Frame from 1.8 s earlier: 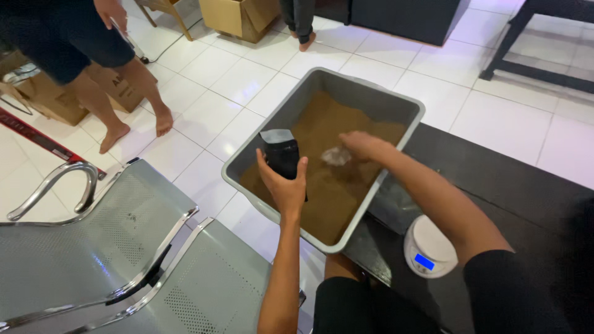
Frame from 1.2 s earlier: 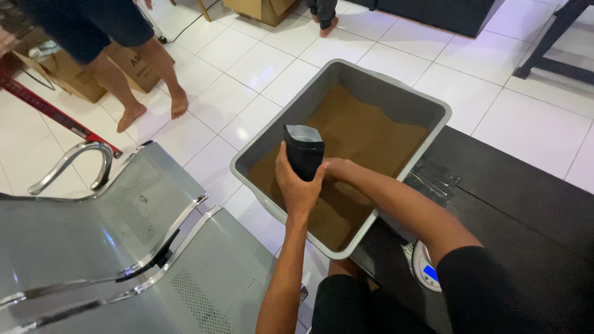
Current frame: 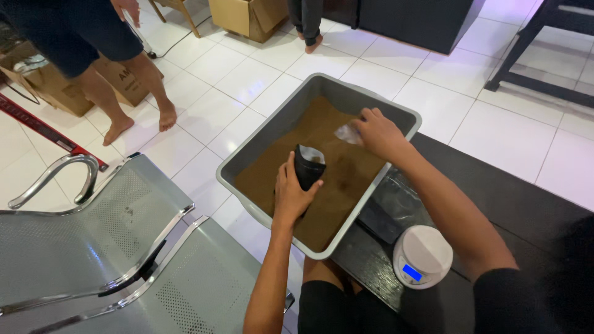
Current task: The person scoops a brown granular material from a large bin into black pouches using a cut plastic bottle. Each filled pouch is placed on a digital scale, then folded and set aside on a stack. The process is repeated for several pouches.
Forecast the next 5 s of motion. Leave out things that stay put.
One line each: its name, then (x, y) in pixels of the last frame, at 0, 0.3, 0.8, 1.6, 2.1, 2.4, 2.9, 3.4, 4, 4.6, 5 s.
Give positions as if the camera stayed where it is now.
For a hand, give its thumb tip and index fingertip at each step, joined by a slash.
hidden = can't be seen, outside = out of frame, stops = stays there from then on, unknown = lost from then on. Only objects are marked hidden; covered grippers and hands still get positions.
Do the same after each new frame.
black stand-up pouch: (308, 168) (306, 166) (315, 172) (292, 163) (287, 163) (311, 167) (317, 171) (290, 164) (306, 168) (312, 171) (294, 167)
cut plastic bottle scoop with blue cap: (349, 134) (351, 185) (352, 161) (340, 133) (342, 141) (344, 147) (323, 155) (333, 187) (350, 153) (339, 137) (350, 202)
left hand: (322, 183)/(291, 151) (318, 180)/(287, 151) (323, 188)/(299, 153) (310, 172)/(273, 149) (305, 169)/(263, 150) (322, 183)/(294, 150) (328, 188)/(304, 152) (307, 171)/(269, 150) (320, 180)/(290, 149) (323, 185)/(297, 154) (309, 175)/(276, 154)
right hand: (361, 143)/(356, 129) (358, 193)/(354, 183) (362, 161)/(356, 156) (349, 141)/(352, 132) (309, 181)/(310, 178) (355, 146)/(351, 140) (335, 159)/(327, 143) (332, 194)/(336, 186) (363, 154)/(358, 147) (351, 145)/(344, 127) (316, 181)/(307, 118)

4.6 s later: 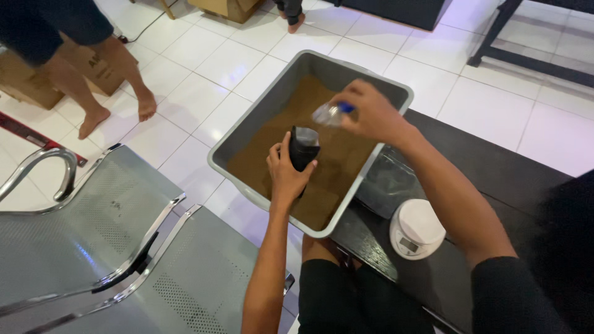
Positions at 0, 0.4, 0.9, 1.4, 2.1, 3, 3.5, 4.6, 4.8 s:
black stand-up pouch: (303, 150) (285, 147) (328, 155) (436, 162) (439, 207) (437, 209) (416, 185) (268, 147) (270, 147)
cut plastic bottle scoop with blue cap: (330, 113) (342, 180) (342, 180) (342, 180) (342, 180) (342, 180) (342, 180) (326, 183) (325, 171)
left hand: (315, 164)/(288, 133) (300, 154)/(265, 135) (344, 172)/(319, 133) (458, 187)/(417, 127) (437, 236)/(412, 181) (422, 218)/(411, 183) (447, 225)/(392, 162) (287, 156)/(253, 136) (286, 155)/(252, 135)
right hand: (342, 121)/(334, 103) (310, 159)/(297, 94) (337, 149)/(335, 135) (450, 178)/(459, 160) (443, 233)/(480, 191) (438, 236)/(460, 202) (427, 213)/(434, 202) (332, 195)/(333, 185) (343, 170)/(313, 153)

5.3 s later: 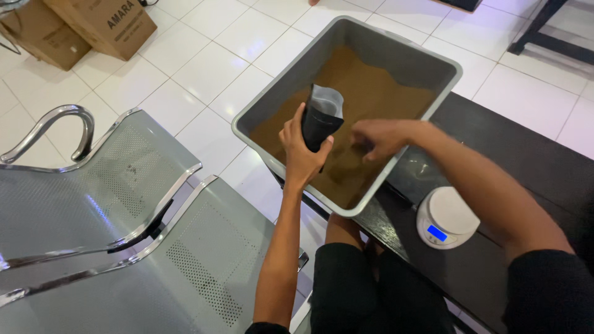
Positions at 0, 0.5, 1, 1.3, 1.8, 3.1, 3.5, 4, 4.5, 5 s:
black stand-up pouch: (321, 119) (341, 130) (330, 122) (316, 120) (460, 121) (468, 198) (468, 198) (499, 176) (342, 120) (304, 119)
cut plastic bottle scoop with blue cap: (360, 148) (383, 95) (385, 84) (362, 163) (362, 163) (362, 163) (362, 163) (362, 163) (362, 163) (347, 164)
left hand: (332, 142)/(302, 107) (342, 153)/(324, 115) (336, 148)/(309, 109) (336, 137)/(295, 105) (471, 154)/(436, 98) (435, 217)/(422, 182) (440, 216)/(429, 181) (535, 222)/(487, 147) (358, 151)/(324, 97) (327, 141)/(284, 106)
right hand: (366, 165)/(354, 141) (394, 113)/(385, 82) (389, 99)/(386, 67) (340, 160)/(341, 141) (460, 154)/(471, 143) (510, 231)/(506, 219) (481, 227)/(492, 220) (498, 203)/(502, 205) (376, 137)/(374, 126) (372, 168)/(365, 163)

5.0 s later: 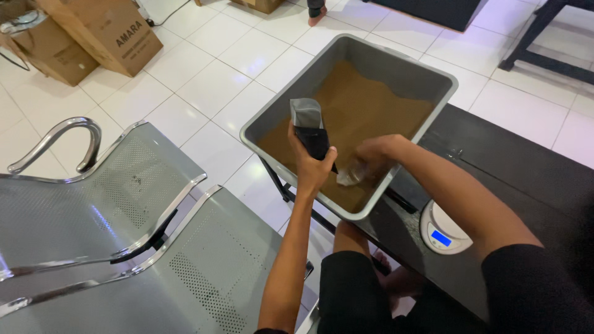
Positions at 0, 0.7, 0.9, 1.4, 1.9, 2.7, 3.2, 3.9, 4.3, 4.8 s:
black stand-up pouch: (310, 131) (325, 125) (333, 127) (340, 130) (316, 124) (464, 170) (459, 194) (459, 194) (457, 194) (435, 175)
cut plastic bottle scoop with blue cap: (351, 173) (366, 143) (383, 108) (363, 95) (371, 119) (382, 152) stops
left hand: (333, 151)/(291, 119) (335, 152)/(299, 115) (339, 157)/(308, 117) (343, 159)/(319, 121) (341, 141)/(293, 117) (477, 195)/(446, 149) (432, 203)/(418, 166) (425, 207)/(413, 180) (434, 184)/(436, 173) (409, 179)/(411, 186)
right hand: (374, 177)/(367, 173) (373, 152)/(369, 137) (401, 115)/(397, 100) (376, 99)/(365, 78) (341, 166)/(338, 150) (467, 203)/(472, 198) (475, 221)/(486, 206) (487, 223)/(486, 218) (461, 211)/(473, 206) (445, 207)/(468, 184)

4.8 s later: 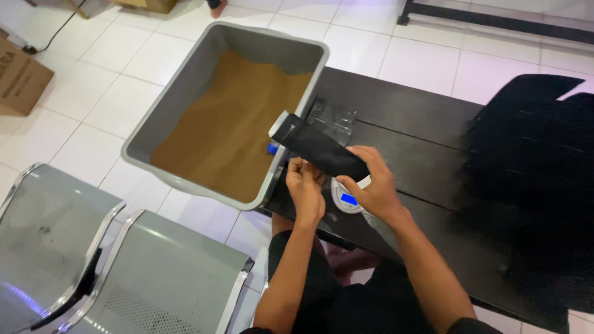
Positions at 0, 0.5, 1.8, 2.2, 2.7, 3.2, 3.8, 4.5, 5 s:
black stand-up pouch: (318, 148) (288, 148) (364, 159) (362, 161) (362, 161) (362, 161) (224, 109) (190, 109) (195, 109)
cut plastic bottle scoop with blue cap: (274, 145) (274, 145) (274, 145) (274, 145) (274, 145) (274, 145) (274, 145) (290, 114) (298, 99)
left hand: (308, 157)/(310, 162) (297, 168)/(294, 170) (338, 161)/(333, 144) (319, 179)/(316, 160) (324, 176)/(320, 160) (362, 188)/(331, 153) (261, 130)/(189, 102) (211, 121)/(170, 113) (213, 124)/(173, 112)
right hand: (336, 176)/(349, 148) (309, 161)/(319, 125) (385, 173)/(386, 163) (396, 178)/(393, 168) (389, 181)/(388, 172) (378, 182)/(382, 171) (281, 130)/(274, 117) (276, 142)/(275, 139) (287, 120)/(291, 117)

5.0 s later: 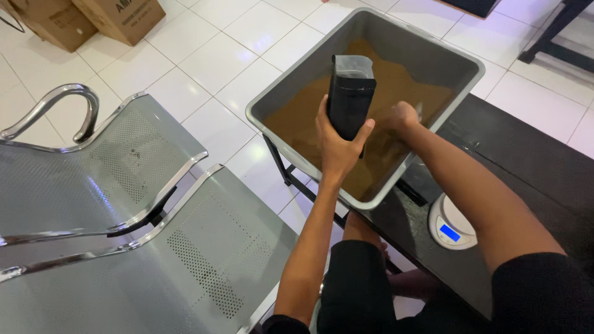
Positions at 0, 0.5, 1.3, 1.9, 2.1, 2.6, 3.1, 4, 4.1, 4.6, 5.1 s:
black stand-up pouch: (351, 99) (345, 102) (354, 107) (365, 115) (362, 113) (341, 104) (520, 155) (486, 203) (486, 203) (486, 203) (484, 193)
cut plastic bottle scoop with blue cap: (415, 113) (409, 113) (395, 112) (401, 80) (398, 79) (383, 148) stops
left hand: (372, 123)/(325, 96) (369, 125)/(320, 100) (361, 134)/(323, 103) (366, 142)/(340, 109) (365, 141)/(334, 107) (367, 121)/(317, 101) (533, 188)/(501, 129) (430, 209)/(418, 182) (430, 209)/(419, 183) (439, 214)/(432, 186) (465, 210)/(454, 185)
right hand: (395, 131)/(400, 129) (381, 130)/(382, 112) (401, 103)/(399, 96) (417, 75)/(414, 55) (415, 70)/(414, 59) (384, 133)/(384, 107) (491, 188)/(501, 171) (510, 237)/(522, 222) (509, 237)/(518, 223) (502, 236)/(511, 224) (494, 226)/(493, 225)

